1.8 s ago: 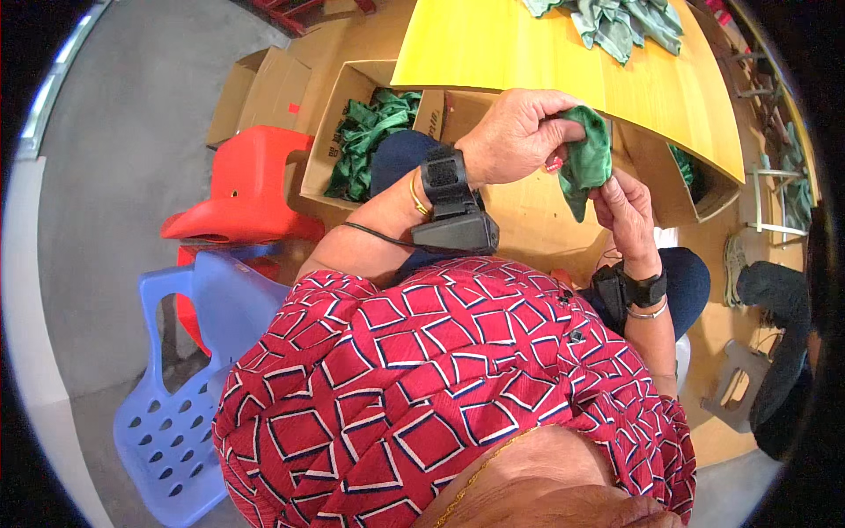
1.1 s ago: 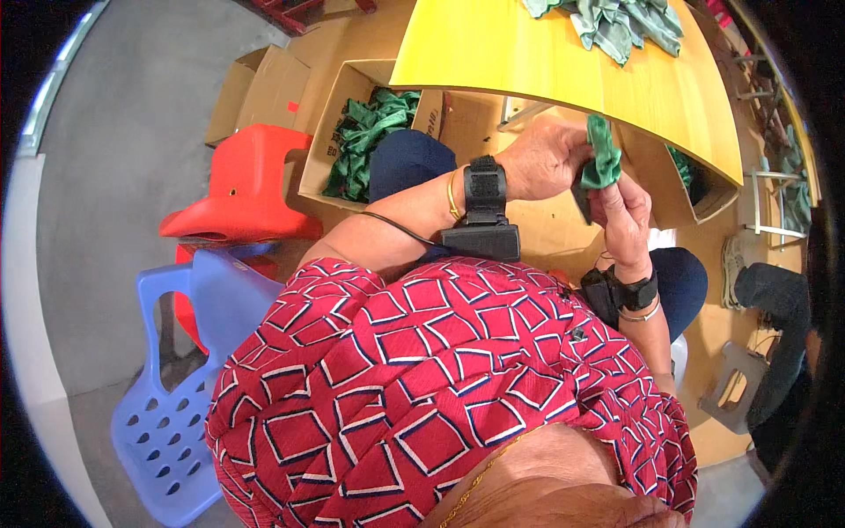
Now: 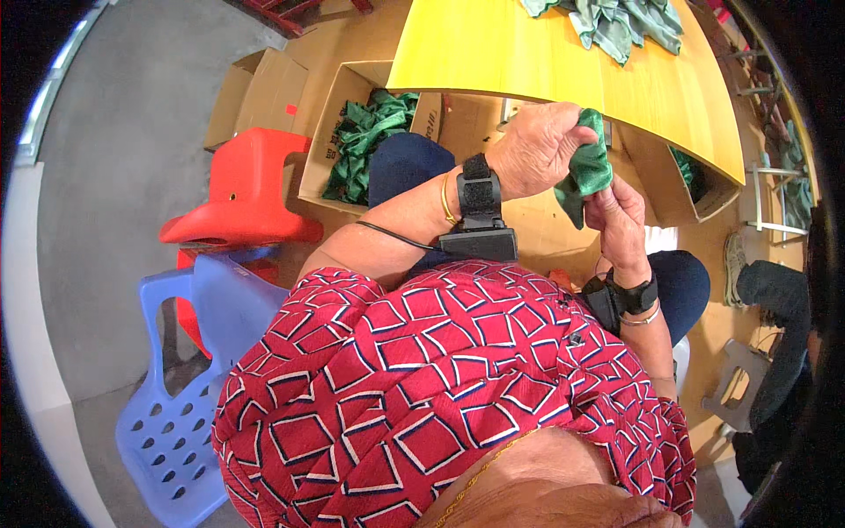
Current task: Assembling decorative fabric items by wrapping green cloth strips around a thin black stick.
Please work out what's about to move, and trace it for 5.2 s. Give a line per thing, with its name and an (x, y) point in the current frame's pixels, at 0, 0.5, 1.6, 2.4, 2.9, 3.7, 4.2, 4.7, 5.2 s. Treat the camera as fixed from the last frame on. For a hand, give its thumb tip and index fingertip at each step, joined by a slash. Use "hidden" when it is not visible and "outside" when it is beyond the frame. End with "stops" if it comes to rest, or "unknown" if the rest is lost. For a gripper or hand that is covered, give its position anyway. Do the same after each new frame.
green fabric piece: (589, 168) (594, 147) (581, 160) (580, 174) (596, 151) (601, 161) (592, 150) (598, 123) (591, 109)
left hand: (594, 133)/(577, 139) (595, 143)/(581, 134) (566, 122)/(581, 122) (561, 140)/(580, 147) (588, 113)/(593, 125) (595, 136)/(589, 140) (575, 140)/(580, 140) (601, 113)/(602, 107) (565, 77)/(576, 80)
right hand: (602, 183)/(588, 194) (606, 173)/(590, 177) (594, 189)/(592, 199) (593, 197)/(582, 218) (599, 177)/(590, 175) (612, 180)/(604, 174) (597, 164)/(586, 168) (611, 145)/(609, 135) (610, 148)/(608, 148)

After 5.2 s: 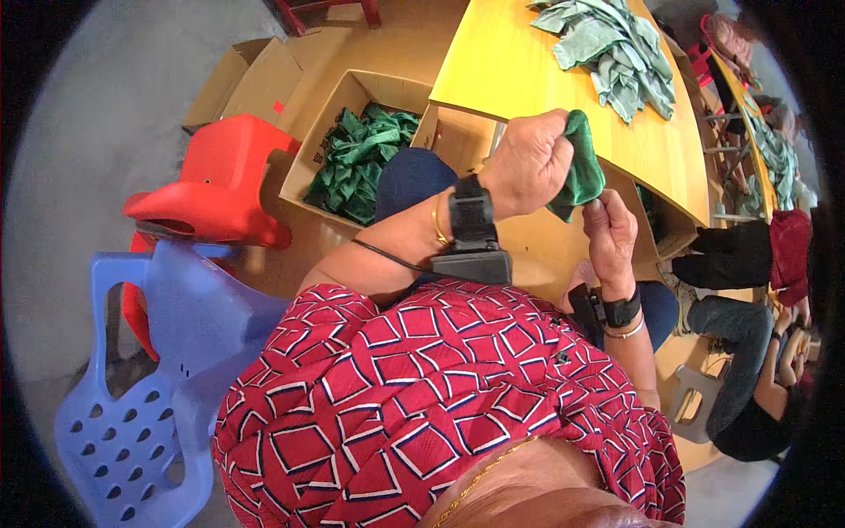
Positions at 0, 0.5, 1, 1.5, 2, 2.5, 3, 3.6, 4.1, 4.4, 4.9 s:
green fabric piece: (582, 166) (584, 172) (565, 134) (598, 144) (608, 167) (588, 188) (578, 171) (358, 96) hidden hidden hidden
thin black stick: hidden hidden (590, 171) (656, 143) (651, 171) (660, 182) (648, 123) (563, 45) (607, 83) (704, 64) (642, 140)
green fabric piece with pale reverse: hidden hidden hidden hidden hidden hidden hidden hidden hidden (657, 57) (591, 140)
left hand: (566, 136)/(574, 140) (571, 153)/(574, 153) (543, 95)/(559, 98) (588, 140)/(606, 131) (600, 176)/(600, 162) (598, 172)/(600, 164) (568, 136)/(564, 119) (570, 175)/(570, 193) (568, 172)/(568, 187) (562, 179)/(566, 196) (558, 126)/(593, 165)
right hand: (590, 201)/(587, 200) (583, 202)/(575, 215) (590, 183)/(587, 185) (630, 159)/(634, 138) (630, 173)/(630, 155) (632, 188)/(631, 172) (627, 114)/(625, 111) (563, 65)/(559, 59) (622, 91)/(614, 74) (695, 53)/(691, 56) (629, 149)/(622, 149)

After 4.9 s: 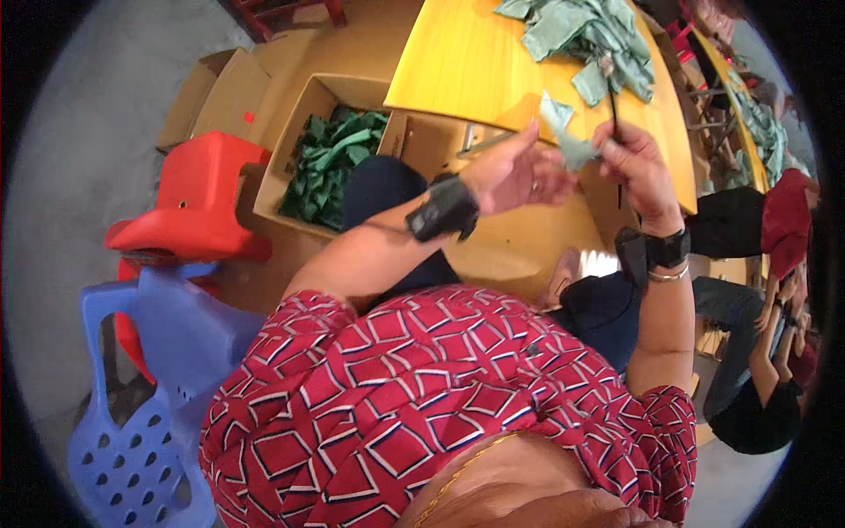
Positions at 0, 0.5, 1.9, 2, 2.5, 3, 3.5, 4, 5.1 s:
thin black stick: (617, 129) (606, 144) (578, 164) (578, 164) (578, 170) (579, 166) (585, 160) (576, 160) (578, 185)
green fabric piece with pale reverse: (565, 135) (531, 171) (548, 182) (549, 181) (567, 168) (557, 174) (561, 158) (557, 177) (553, 201)
left hand: (532, 124)/(571, 160) (527, 114)/(560, 121) (553, 176)/(544, 185) (553, 176)/(544, 185) (546, 171)/(545, 156) (545, 165)/(553, 159) (548, 154)/(549, 153) (559, 199)/(552, 197) (550, 184)/(555, 194)
right hand: (604, 140)/(597, 140) (588, 151)/(576, 149) (558, 176)/(556, 178) (559, 175)/(557, 176) (564, 175)/(566, 176) (555, 180)/(556, 173) (559, 173)/(558, 169) (570, 180)/(566, 165) (564, 202)/(564, 195)

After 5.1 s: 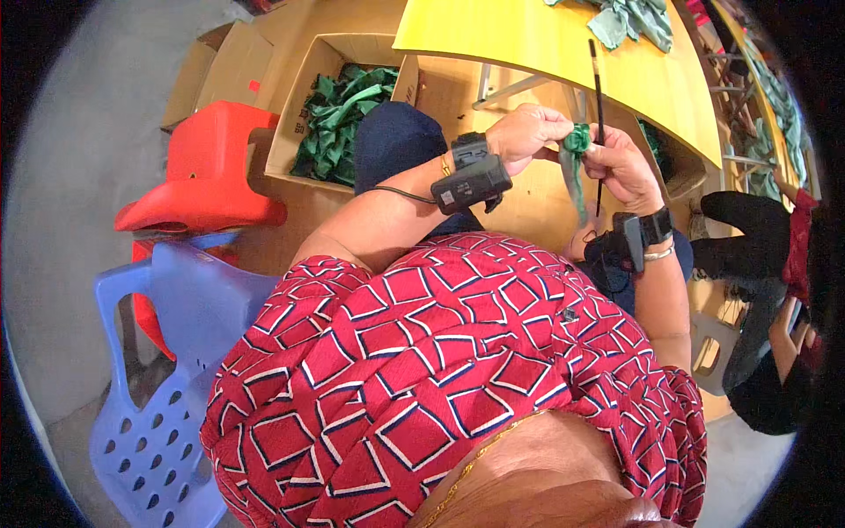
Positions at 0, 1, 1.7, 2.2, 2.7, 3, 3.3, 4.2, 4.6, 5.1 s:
thin black stick: (601, 129) (595, 115) (578, 140) (626, 138) (632, 138) (638, 130) (622, 131) (623, 129) (625, 127) (612, 131)
green fabric piece with pale reverse: (574, 145) (572, 129) (558, 162) (592, 152) (588, 153) (581, 140) (582, 134) (584, 137) (588, 132) (573, 144)
left hand: (571, 128)/(576, 138) (565, 84)/(564, 85) (580, 88)/(582, 97) (582, 142)/(586, 137) (583, 153)/(590, 152) (574, 144)/(579, 137) (574, 132)/(581, 126) (572, 129)/(571, 126) (578, 123)/(577, 123) (570, 119)/(565, 123)
right hand: (586, 146)/(586, 140) (573, 126)/(571, 122) (570, 193)/(556, 178) (617, 144)/(603, 149) (606, 143)/(605, 146) (598, 135)/(593, 134) (597, 134)/(593, 123) (599, 139)/(593, 123) (598, 138)/(596, 121) (590, 147)/(583, 141)

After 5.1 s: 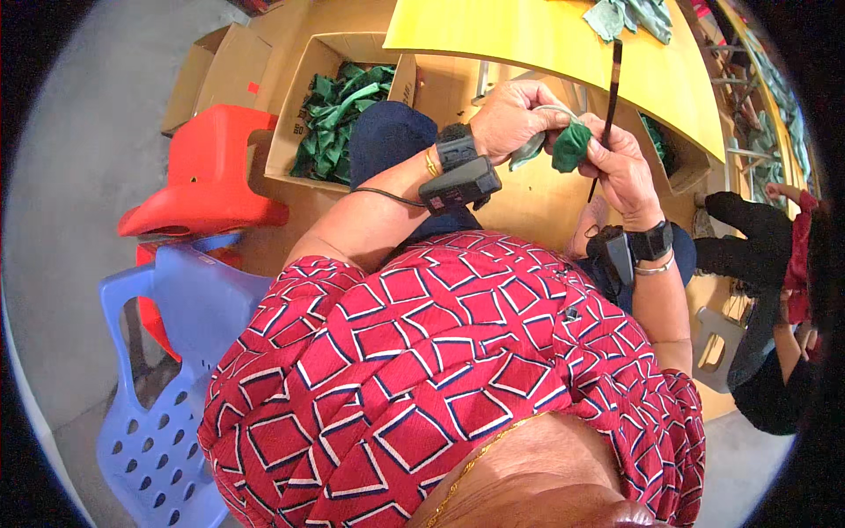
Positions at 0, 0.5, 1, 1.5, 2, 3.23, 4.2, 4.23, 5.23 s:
thin black stick: (609, 124) (626, 123) (611, 128) (616, 128) (614, 117) (608, 151) (594, 125) (592, 125) (603, 136)
green fabric piece with pale reverse: (569, 137) (580, 133) (581, 149) (585, 158) (581, 156) (575, 132) (574, 125) (573, 125) (568, 134)
left hand: (566, 112)/(560, 116) (572, 114)/(567, 119) (571, 135)/(565, 136) (579, 156)/(581, 164) (581, 128)/(598, 157) (559, 134)/(579, 139) (558, 104)/(562, 89) (557, 105)/(563, 88) (563, 141)/(562, 142)
right hand: (587, 140)/(579, 134) (603, 130)/(596, 124) (595, 128)/(588, 128) (595, 117)/(588, 116) (590, 104)/(584, 111) (599, 113)/(595, 125) (574, 131)/(578, 127) (575, 133)/(578, 128) (587, 140)/(578, 124)

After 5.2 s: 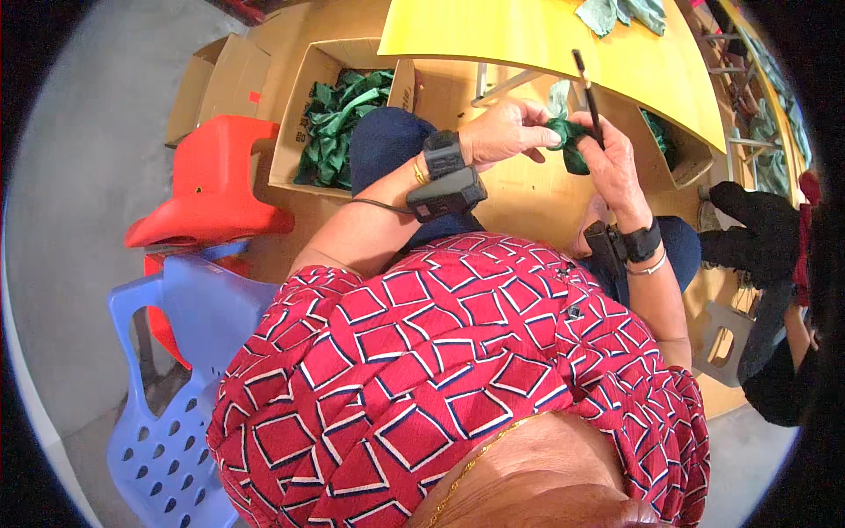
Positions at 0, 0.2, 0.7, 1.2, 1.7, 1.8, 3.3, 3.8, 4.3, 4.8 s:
thin black stick: (598, 132) (595, 132) (598, 138) (590, 130) (592, 136) (587, 129) (600, 137) (610, 137) (616, 135) (609, 134)
green fabric piece with pale reverse: (564, 132) (561, 133) (569, 149) (563, 136) (564, 146) (562, 140) (567, 140) (573, 141) (584, 135) (573, 135)
left hand: (559, 139)/(558, 140) (555, 138)/(554, 138) (556, 132)/(565, 117) (556, 133)/(559, 133) (572, 164)/(575, 168) (563, 156)/(566, 161) (588, 133)/(572, 82) (569, 110)/(571, 104) (559, 107)/(568, 104) (560, 117)/(553, 94)
right hand: (583, 137)/(573, 121) (577, 137)/(562, 121) (574, 156)/(563, 143) (567, 145)/(573, 135) (583, 140)/(581, 133) (582, 136)/(581, 130) (573, 129)/(562, 119) (581, 130)/(574, 116) (594, 123)/(579, 115) (582, 123)/(575, 111)

